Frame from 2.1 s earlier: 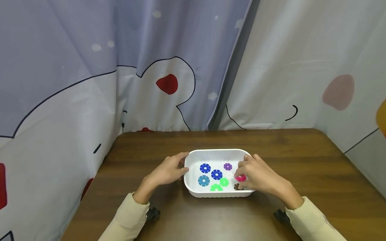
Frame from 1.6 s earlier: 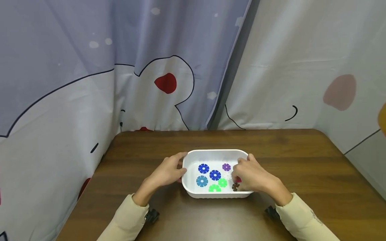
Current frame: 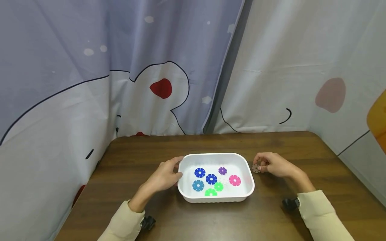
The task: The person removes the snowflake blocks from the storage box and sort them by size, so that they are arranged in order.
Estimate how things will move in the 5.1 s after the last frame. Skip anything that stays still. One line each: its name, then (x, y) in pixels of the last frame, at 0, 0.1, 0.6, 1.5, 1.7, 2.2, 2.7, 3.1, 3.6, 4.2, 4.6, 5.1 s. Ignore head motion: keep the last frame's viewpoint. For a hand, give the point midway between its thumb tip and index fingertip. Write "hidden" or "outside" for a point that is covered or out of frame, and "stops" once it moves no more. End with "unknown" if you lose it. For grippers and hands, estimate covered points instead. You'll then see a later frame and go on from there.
small white snowflake block: (225, 179) (225, 179) (225, 179) (225, 179) (225, 179) (223, 179) (224, 173) (240, 160) (260, 164) (265, 172) stops
right hand: (254, 167) (253, 168) (253, 169) (224, 171) (220, 178) (222, 179) (222, 173) (237, 159) (258, 162) (263, 170) (261, 171) (248, 159)

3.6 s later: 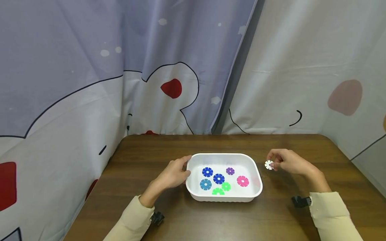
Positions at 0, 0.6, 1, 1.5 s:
small white snowflake block: (269, 165) (273, 173) stops
right hand: (266, 164) (272, 172) (270, 172) (256, 160)

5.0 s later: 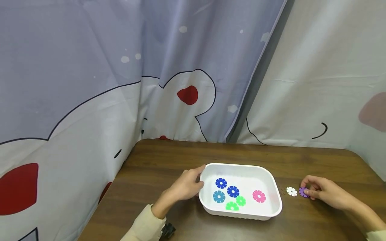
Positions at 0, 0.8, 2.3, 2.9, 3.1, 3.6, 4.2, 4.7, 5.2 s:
small green snowflake block: (241, 201) (241, 201) (240, 200) (254, 187) (264, 184) (288, 183) (310, 190) (315, 195) (315, 198)
right hand: (298, 189) (282, 176) (237, 200) (251, 186) (260, 182) (284, 181) (306, 187) (310, 192) (305, 185)

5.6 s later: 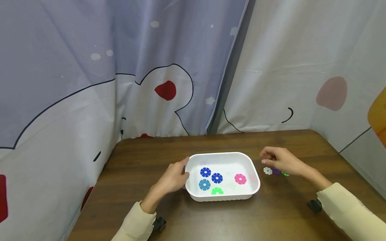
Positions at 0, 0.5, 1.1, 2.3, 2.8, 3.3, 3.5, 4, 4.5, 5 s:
large pink snowflake block: (240, 179) (240, 179) (240, 177) (242, 169) (256, 164) (275, 163) (282, 164) (294, 168) (296, 170) (295, 172)
right hand: (258, 160) (235, 171) (235, 178) (238, 167) (251, 162) (271, 161) (279, 163) (290, 165) (292, 168) (288, 164)

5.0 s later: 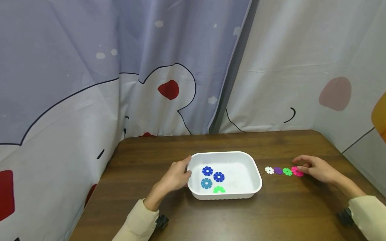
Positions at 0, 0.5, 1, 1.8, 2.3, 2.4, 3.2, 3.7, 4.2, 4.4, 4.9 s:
large green snowflake block: (219, 190) (219, 190) (219, 190) (219, 190) (219, 188) (220, 188) (225, 177) (237, 168) (250, 165) (256, 163) (276, 162)
right hand: (290, 164) (264, 157) (237, 160) (214, 188) (217, 188) (217, 188) (222, 175) (234, 166) (247, 162) (252, 161) (272, 160)

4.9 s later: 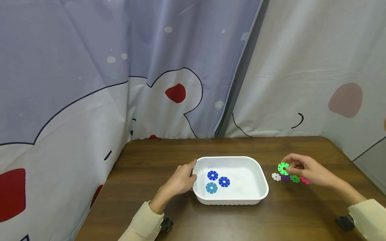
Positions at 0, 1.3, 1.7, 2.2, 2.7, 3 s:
large green snowflake block: (284, 169) (317, 176) (318, 178) (318, 181) (318, 181) hidden
right hand: (280, 166) (314, 172) (313, 173) (311, 170) (278, 161) (253, 162)

